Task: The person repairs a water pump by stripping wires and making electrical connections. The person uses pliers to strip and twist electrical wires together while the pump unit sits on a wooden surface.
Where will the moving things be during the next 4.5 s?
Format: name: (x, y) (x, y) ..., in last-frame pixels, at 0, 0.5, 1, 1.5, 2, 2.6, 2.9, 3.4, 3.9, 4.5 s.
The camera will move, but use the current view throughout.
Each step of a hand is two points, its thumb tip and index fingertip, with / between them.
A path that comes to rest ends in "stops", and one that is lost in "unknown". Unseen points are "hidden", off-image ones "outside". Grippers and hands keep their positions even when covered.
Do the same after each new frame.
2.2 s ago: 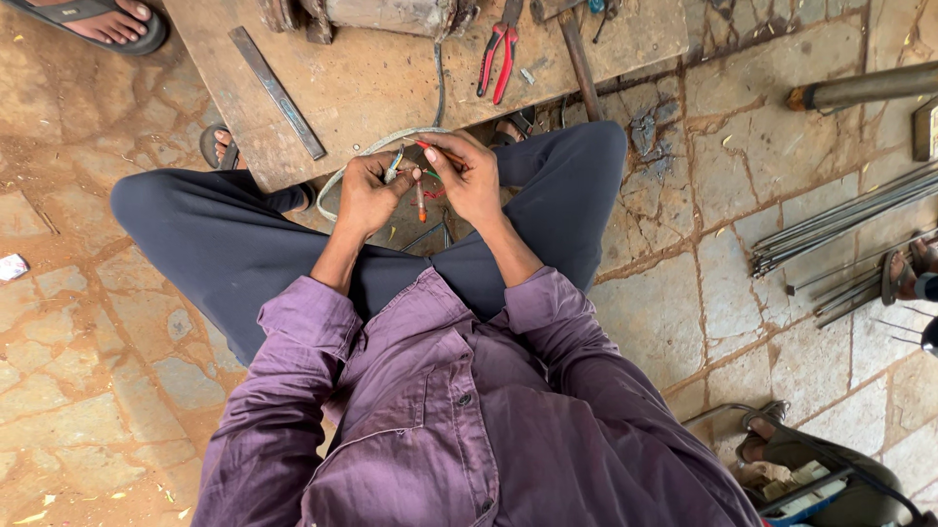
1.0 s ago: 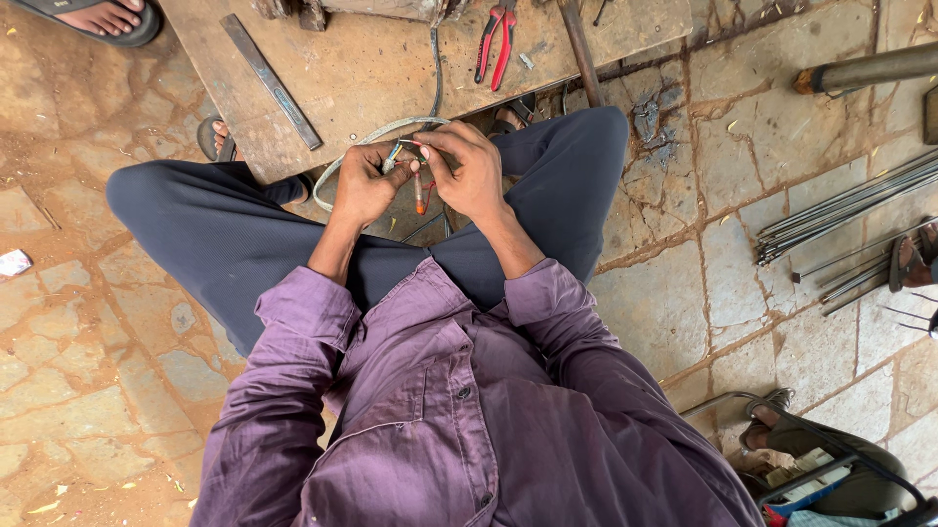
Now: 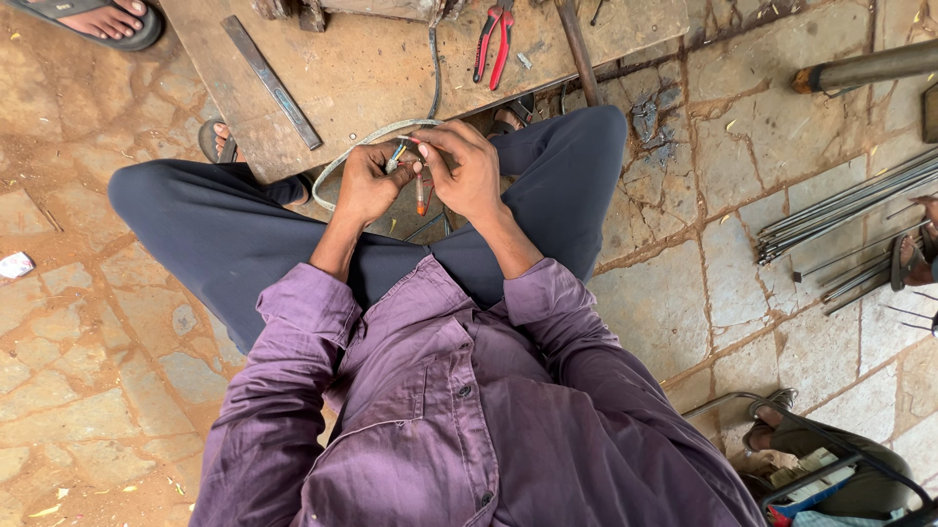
grey multi-core cable: (384, 130) (413, 117) (429, 111) stops
red test lead with two probes: (422, 190) (427, 182) (416, 178) (416, 187) (415, 179) (415, 174) (410, 179) (414, 187) (413, 175) (430, 167)
left hand: (418, 165)/(418, 163) (403, 147)/(403, 145) (398, 141)/(398, 140) stops
right hand: (423, 146)/(417, 133) (441, 143)/(437, 130) (424, 155)/(422, 140) (425, 153)/(422, 140) (422, 152)/(418, 138) (419, 161)/(420, 139) (417, 167)/(417, 152) (422, 166)/(423, 157) (421, 165)/(425, 151) (414, 167)/(420, 150)

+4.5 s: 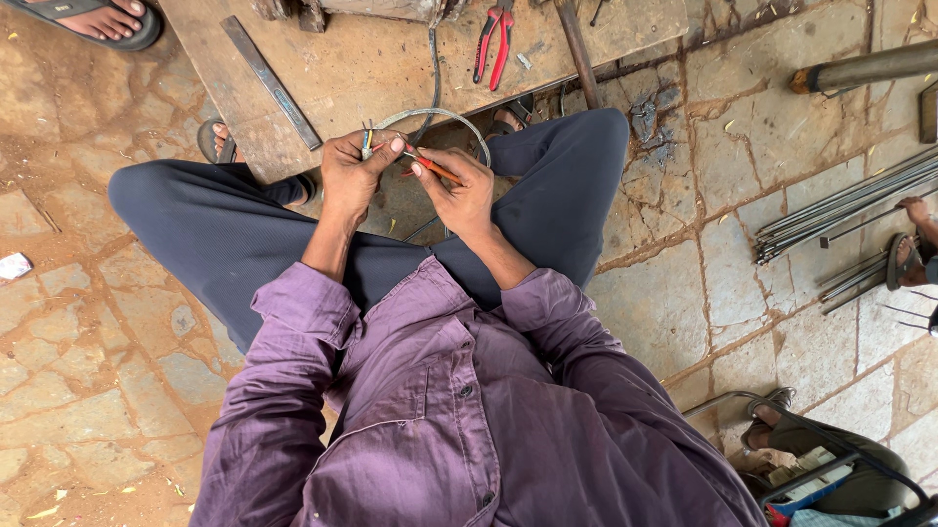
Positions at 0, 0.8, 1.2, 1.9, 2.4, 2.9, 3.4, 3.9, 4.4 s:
grey multi-core cable: (431, 110) (424, 109) (408, 113) (392, 122) (393, 122) (391, 121) (391, 122) (398, 122) (426, 111)
red test lead with two probes: (431, 167) (426, 179) (429, 180) (428, 188) (429, 190) (429, 192) (430, 193) (429, 183) (423, 180)
left hand: (400, 142)/(401, 138) (406, 152)/(404, 148) (414, 160)/(412, 158) (420, 169)/(421, 164) (420, 168)/(421, 164) (420, 172)/(422, 166) (422, 172)/(424, 167) (417, 161)/(417, 159) (393, 141)/(404, 138)
right hand: (415, 167)/(421, 150) (427, 152)/(421, 139) (430, 145)/(424, 132) (419, 143)/(413, 132) (421, 145)/(415, 132) (418, 145)/(411, 133) (419, 144)/(412, 131) (428, 144)/(424, 129) (438, 159)/(436, 140)

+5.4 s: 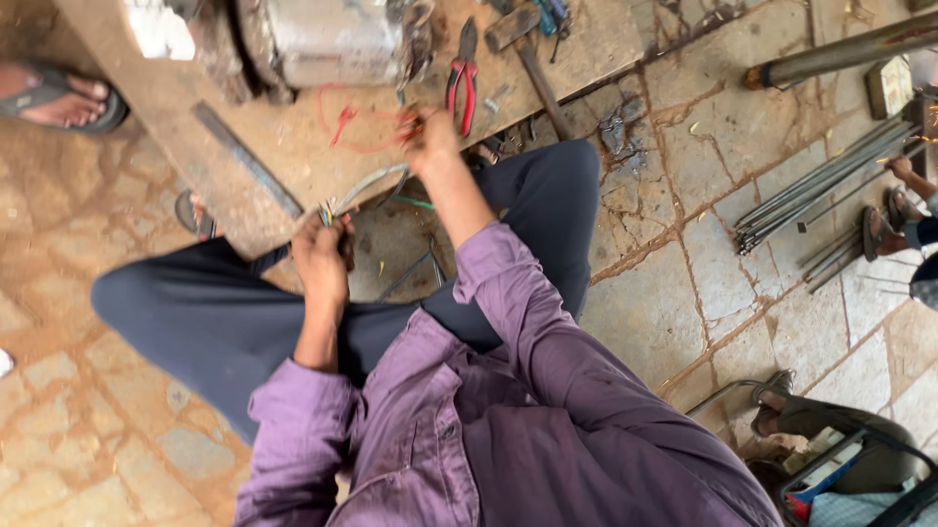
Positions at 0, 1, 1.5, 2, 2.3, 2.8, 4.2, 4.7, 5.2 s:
grey multi-core cable: (374, 177) (393, 156) (404, 159) (411, 178) (413, 182) (409, 195) (403, 159) (375, 156) (384, 172)
red test lead with two probes: (352, 120) (299, 142) stops
orange-handled scissors: hidden hidden hidden outside outside hidden outside (405, 137) (435, 172)
left hand: (335, 223)/(346, 225) (350, 195)/(360, 199) (353, 192)/(363, 197) (354, 201)/(363, 208) (356, 204)/(365, 211) (355, 223)/(365, 230) (348, 187)/(358, 192) (366, 180)/(369, 187) (375, 205)/(373, 207)
right hand: (413, 107)/(409, 106) outside outside outside outside unknown

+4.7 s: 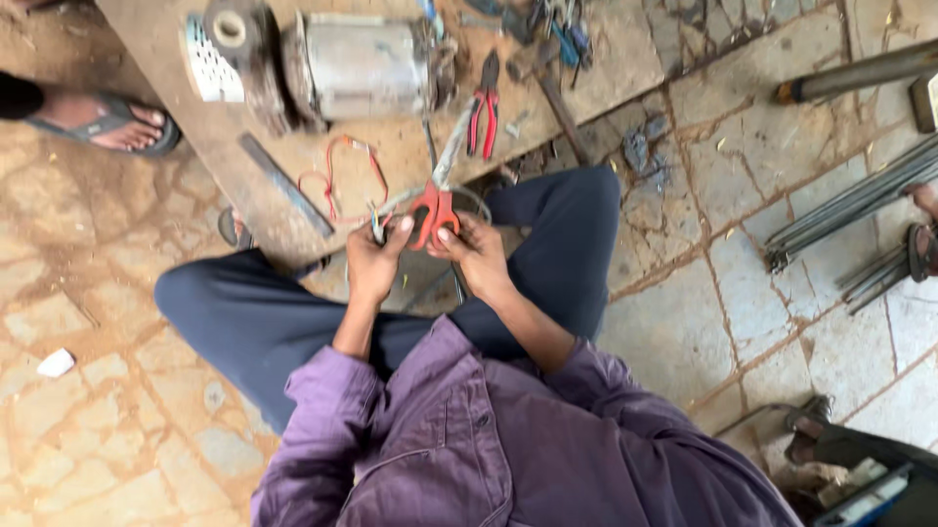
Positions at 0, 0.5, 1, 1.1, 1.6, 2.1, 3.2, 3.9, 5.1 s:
grey multi-core cable: (410, 196) (418, 212) (445, 203) (447, 197) (440, 190) (431, 210) (458, 189) (433, 185) (444, 180)
orange-handled scissors: (441, 183) (469, 214) (460, 277) (455, 286) (481, 283) (488, 257) (474, 257) (546, 219) (480, 236)
left hand: (401, 220)/(403, 225) (409, 243)/(406, 245) (402, 228)/(393, 238) (408, 231)/(399, 243) (398, 233)/(386, 240) (419, 241)/(415, 246) (428, 215)/(421, 231) (373, 212)/(368, 202) (386, 241)/(389, 238)
right hand: (442, 228)/(439, 212) (478, 177)/(472, 180) (435, 238)/(433, 211) (430, 247)/(429, 216) (454, 277)/(449, 264) (442, 274)/(425, 252) (445, 228)/(452, 191) (518, 210)/(520, 184) (459, 224)/(457, 195)

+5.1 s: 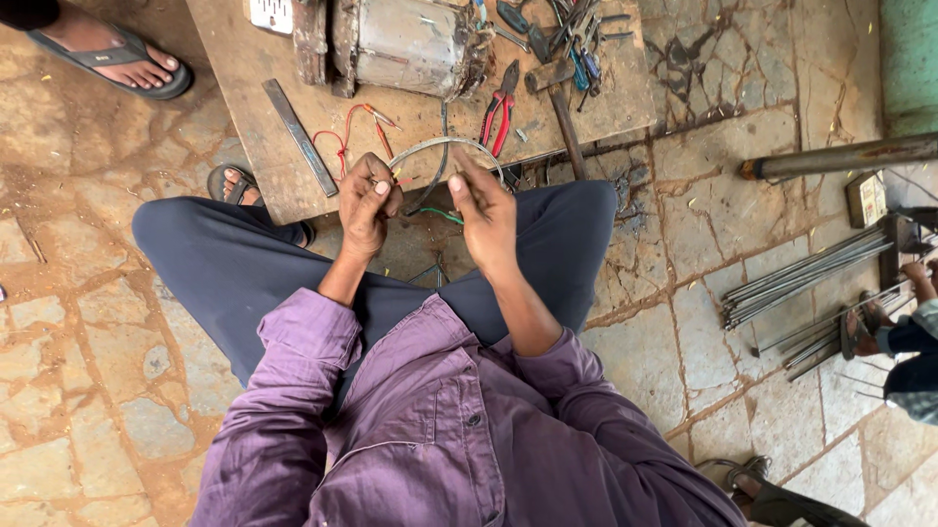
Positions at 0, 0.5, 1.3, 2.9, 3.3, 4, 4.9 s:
grey multi-core cable: (447, 139) (446, 128) (438, 157) (440, 184) (462, 184) (438, 190) (431, 213)
orange-handled scissors: (476, 183) (465, 219) (496, 172) (617, 193) (528, 200) (640, 200) (479, 200)
left hand: (382, 184)/(383, 188) (417, 213)/(415, 215) (389, 197)/(391, 210) (327, 181)/(349, 190) (421, 192)/(426, 189) (405, 210)/(405, 204) (405, 251)/(412, 244)
right hand: (453, 185)/(455, 159) (433, 210)/(431, 192) (431, 216)/(427, 192) (569, 170)/(564, 164) (492, 185)/(493, 164) (614, 187)/(621, 169) (438, 256)/(428, 235)

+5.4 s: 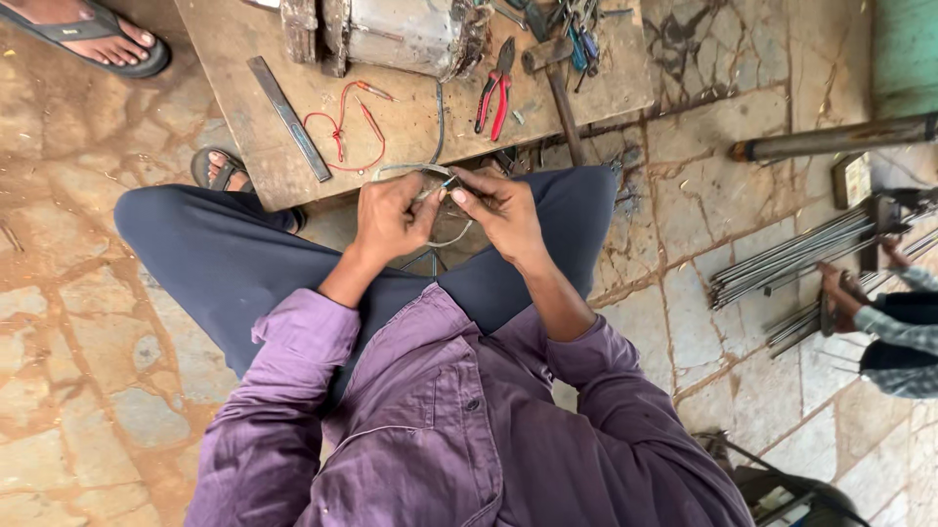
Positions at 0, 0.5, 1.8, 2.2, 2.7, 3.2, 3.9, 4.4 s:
grey multi-core cable: (421, 167) (429, 152) (423, 136) (390, 147) (413, 140) (390, 140) (426, 142) (395, 143)
red test lead with two probes: (339, 129) (339, 129) (321, 104) (382, 100) (399, 116) (389, 141) (379, 126) (388, 150)
orange-handled scissors: (491, 190) (520, 195) (557, 30) stops
left hand: (438, 193)/(421, 199) (441, 209)/(424, 215) (340, 164)/(341, 158) (354, 163)/(360, 161) (368, 167)/(369, 159) (373, 172)/(369, 157) (352, 162)/(351, 166) (333, 155)/(332, 160)
right hand: (458, 194)/(453, 169) (487, 193)/(483, 188) (361, 114)/(369, 111) (405, 159)/(403, 147) (398, 182)/(400, 171) (406, 166)/(403, 151) (391, 169)/(382, 157) (385, 98)/(401, 109)

